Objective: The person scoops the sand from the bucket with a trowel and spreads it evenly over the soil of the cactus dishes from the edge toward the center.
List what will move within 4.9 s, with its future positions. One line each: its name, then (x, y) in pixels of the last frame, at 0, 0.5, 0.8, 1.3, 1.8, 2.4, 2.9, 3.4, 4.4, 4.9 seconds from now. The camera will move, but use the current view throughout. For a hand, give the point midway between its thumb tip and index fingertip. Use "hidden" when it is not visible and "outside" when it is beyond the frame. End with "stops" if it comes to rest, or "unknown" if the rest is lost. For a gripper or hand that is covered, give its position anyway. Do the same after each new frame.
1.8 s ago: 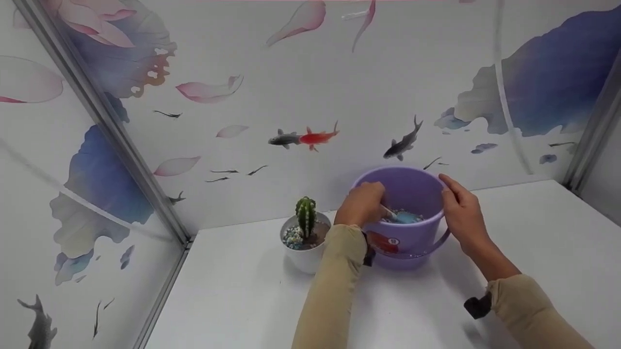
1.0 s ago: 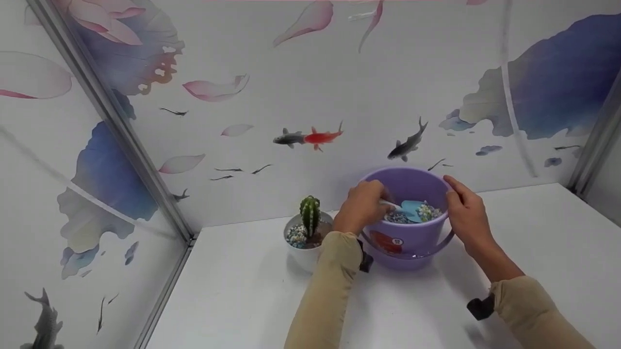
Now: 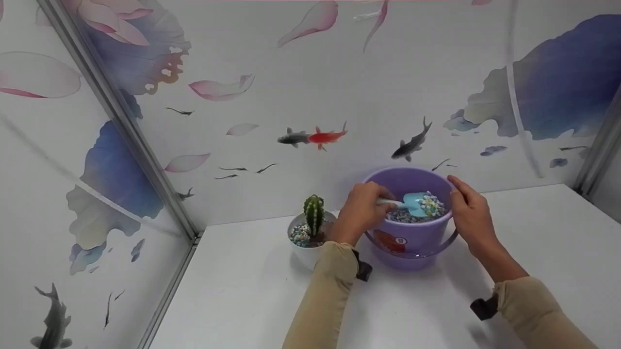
light blue plastic trowel: (411, 204) (408, 198) (407, 195) (396, 191) (386, 184) (355, 184) (329, 183) (302, 188) (280, 210) (274, 220)
left hand: (399, 205) (392, 201) (391, 199) (382, 196) (370, 192) (338, 191) (314, 190) (291, 195) (268, 217) (262, 227)
right hand: (455, 182) (456, 182) (456, 182) (456, 183) (456, 184) (441, 180) (393, 200) (357, 235) (340, 240) (330, 234)

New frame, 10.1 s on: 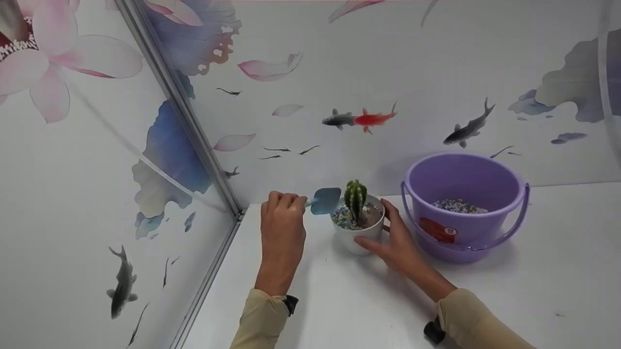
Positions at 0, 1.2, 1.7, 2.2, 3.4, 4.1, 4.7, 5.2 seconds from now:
light blue plastic trowel: (322, 201) (346, 161) (405, 163) (430, 173) (439, 198) hidden hidden hidden
left hand: (308, 206) (328, 179) (381, 180) (410, 184) (426, 184) (440, 184) (444, 192) unknown
right hand: (372, 218) (412, 199) (491, 164) (512, 171) (517, 172) stops

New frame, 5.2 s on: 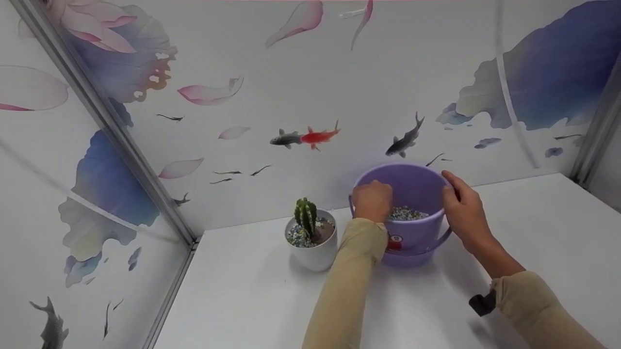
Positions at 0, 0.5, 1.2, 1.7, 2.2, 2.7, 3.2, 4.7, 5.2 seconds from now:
light blue plastic trowel: hidden hidden hidden hidden hidden (406, 215) (409, 210) (398, 195) (385, 192)

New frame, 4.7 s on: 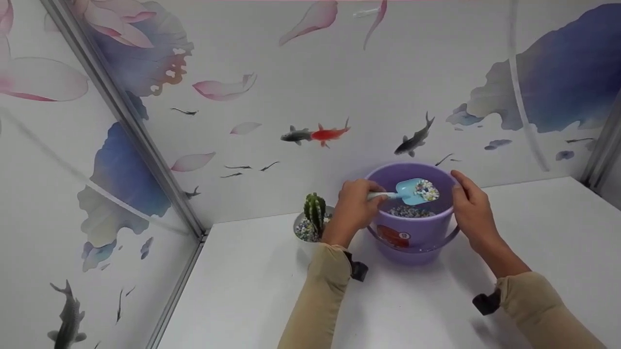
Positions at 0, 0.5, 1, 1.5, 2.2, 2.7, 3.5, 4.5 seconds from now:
light blue plastic trowel: (407, 193) (394, 190) (377, 196) (360, 210) (336, 232) (317, 243) (299, 245) (288, 237)
left hand: (390, 197) (378, 196) (359, 203) (341, 218) (316, 240) (299, 251) (284, 251) (279, 242)

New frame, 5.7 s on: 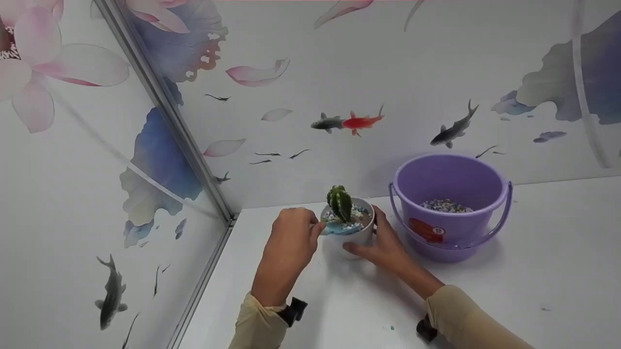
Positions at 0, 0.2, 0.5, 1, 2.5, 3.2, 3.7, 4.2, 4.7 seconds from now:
light blue plastic trowel: (338, 229) (338, 229) (342, 228) (347, 227) (364, 225) (394, 199) (408, 192) (403, 184) (413, 186)
left hand: (326, 228) (329, 228) (333, 227) (334, 232) (346, 235) (375, 214) (391, 206) (390, 195) (401, 188)
right hand: (359, 224) (359, 224) (360, 223) (364, 224) (395, 244) (495, 172) (504, 177) stops

